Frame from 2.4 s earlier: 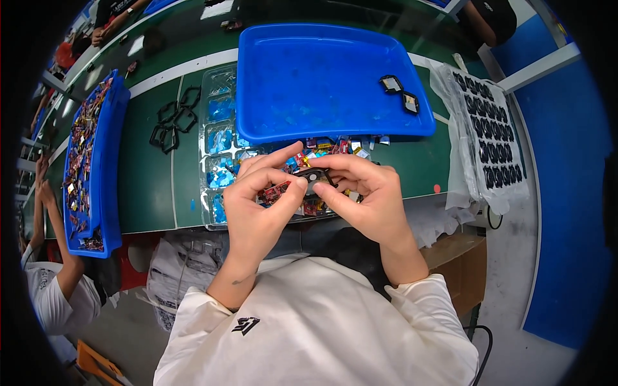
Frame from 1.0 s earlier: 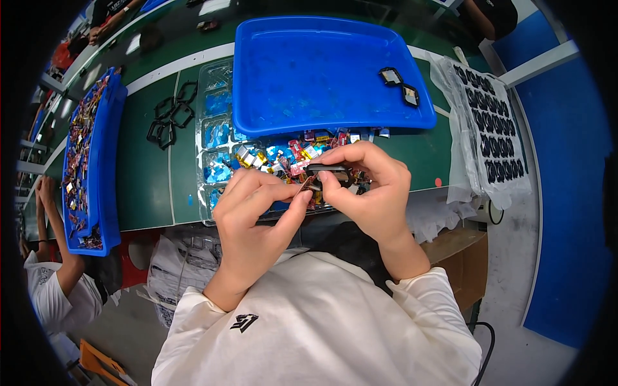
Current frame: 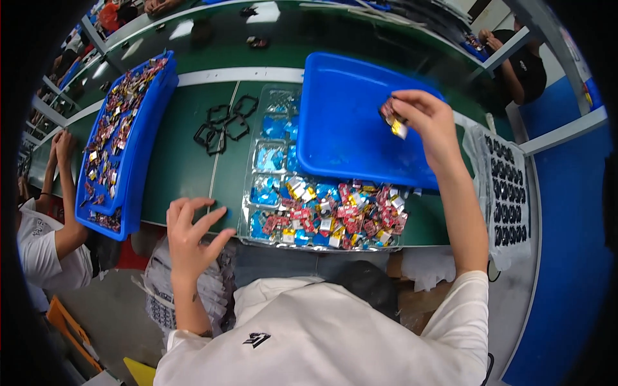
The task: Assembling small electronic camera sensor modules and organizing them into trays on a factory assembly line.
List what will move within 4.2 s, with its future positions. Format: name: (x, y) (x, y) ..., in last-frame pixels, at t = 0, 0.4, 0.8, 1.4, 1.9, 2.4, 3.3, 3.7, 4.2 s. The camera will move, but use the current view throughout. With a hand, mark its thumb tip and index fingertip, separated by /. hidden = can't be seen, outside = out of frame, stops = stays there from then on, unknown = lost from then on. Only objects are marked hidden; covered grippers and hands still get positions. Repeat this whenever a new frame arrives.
black housing with red circuit board and battery: (392, 115) (387, 60) stops
red circuit board with wired battery: hidden hidden hidden hidden hidden (357, 196) (408, 95) (382, 55) (376, 74)
left hand: (230, 231)/(221, 211) (232, 244)/(227, 236) (231, 236)/(227, 221) (298, 215)/(298, 207) (333, 213)/(331, 200) (349, 206)/(346, 188) (395, 102)/(395, 89) (398, 64)/(387, 48) (404, 88)/(399, 80)
right hand: (397, 102)/(394, 96) (389, 55)/(392, 57) (402, 57)/(404, 54) (443, 116)/(442, 111) (380, 177)/(380, 166) (364, 198)/(368, 191) (424, 100)/(421, 90) (420, 75)/(405, 67) (415, 84)/(419, 80)

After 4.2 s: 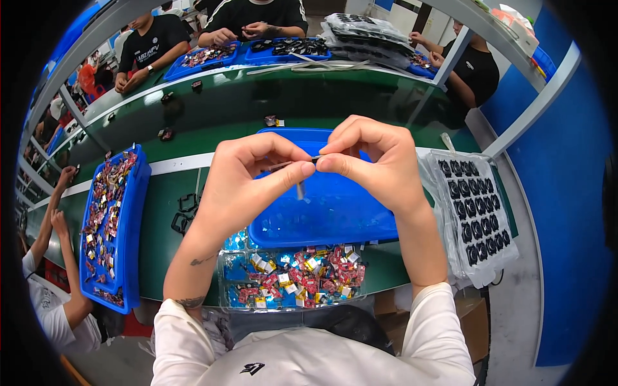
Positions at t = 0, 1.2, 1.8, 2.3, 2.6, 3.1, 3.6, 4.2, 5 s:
black square plastic housing: (381, 191) (381, 191) (381, 191) (384, 190) (388, 191) (293, 115) (286, 135) (286, 136) (295, 130)
red circuit board with wired battery: (284, 164) (272, 159) (281, 161) (215, 126) (211, 126) (242, 150) (243, 143) (244, 144) (257, 139)
left hand: (308, 170)/(306, 161) (306, 154)/(302, 157) (291, 151)/(293, 153) (214, 109)/(229, 107) (211, 106)/(226, 102) (287, 136)/(287, 141) (280, 126)/(281, 132) (281, 126)/(284, 131) (281, 129)/(279, 127)
right hand: (322, 160)/(325, 154) (324, 145)/(321, 148) (329, 160)/(324, 137) (379, 194)/(376, 171) (384, 194)/(380, 175) (306, 106)/(310, 92) (301, 131)/(298, 108) (299, 132)/(297, 110) (310, 116)/(308, 97)

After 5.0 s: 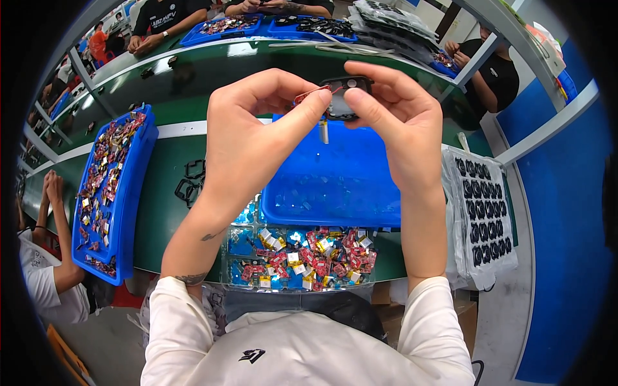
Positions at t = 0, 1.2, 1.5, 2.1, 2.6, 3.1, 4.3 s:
black square plastic housing: (344, 97) (330, 69) (306, 93) (301, 97) stops
red circuit board with wired battery: (308, 97) (325, 66) (308, 92) (300, 96) stops
red circuit board with wired battery: hidden hidden hidden hidden (355, 197) (352, 140) (298, 107)
left hand: (324, 96)/(320, 94) (320, 66)/(310, 69) (308, 91)/(296, 87) (300, 261)/(310, 247) (337, 185)/(346, 173) (335, 134)/(344, 116) (326, 119)/(322, 110)
right hand: (358, 87)/(355, 68) (461, 73)/(455, 68) (483, 74)/(474, 69) (435, 69)/(418, 82) (357, 166)/(339, 154) (365, 129)/(351, 120) (349, 112)/(349, 98)

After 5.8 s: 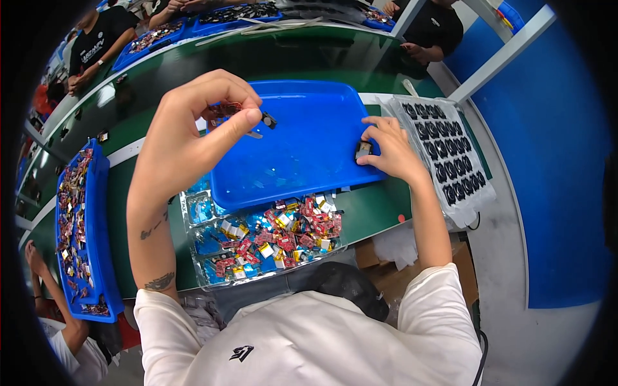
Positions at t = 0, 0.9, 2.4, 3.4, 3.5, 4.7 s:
black square plastic housing: (364, 152) (250, 84) (252, 65) (223, 85) (223, 85) hidden
red circuit board with wired battery: (223, 111) (212, 94) (253, 63) (223, 84) (223, 84) hidden
shallow blue plastic tray: (295, 145) (295, 145) (295, 145) (295, 145) (295, 145) (240, 35)
left hand: (257, 114)/(248, 116) (230, 77)/(231, 75) (243, 63)/(238, 62) (212, 95)/(194, 100) (212, 103)/(192, 105) (191, 69)/(207, 20)
right hand: (367, 151)/(372, 137) (243, 80)/(235, 60) (262, 57)/(257, 42) (368, 14)/(356, 16) (361, 21)/(353, 19) outside

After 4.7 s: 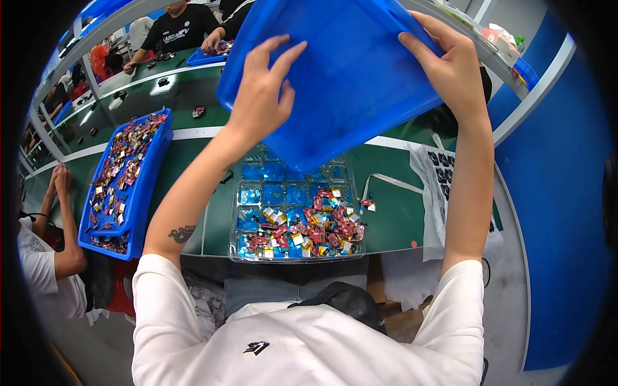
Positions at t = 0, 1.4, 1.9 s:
shallow blue plastic tray: (333, 72) (349, 93) (360, 90)
left hand: (286, 84)/(306, 55) (276, 51)/(309, 21) (282, 121)/(313, 86)
right hand: (404, 37)/(402, 15) (424, 72)/(422, 51) (440, 77)/(441, 58)

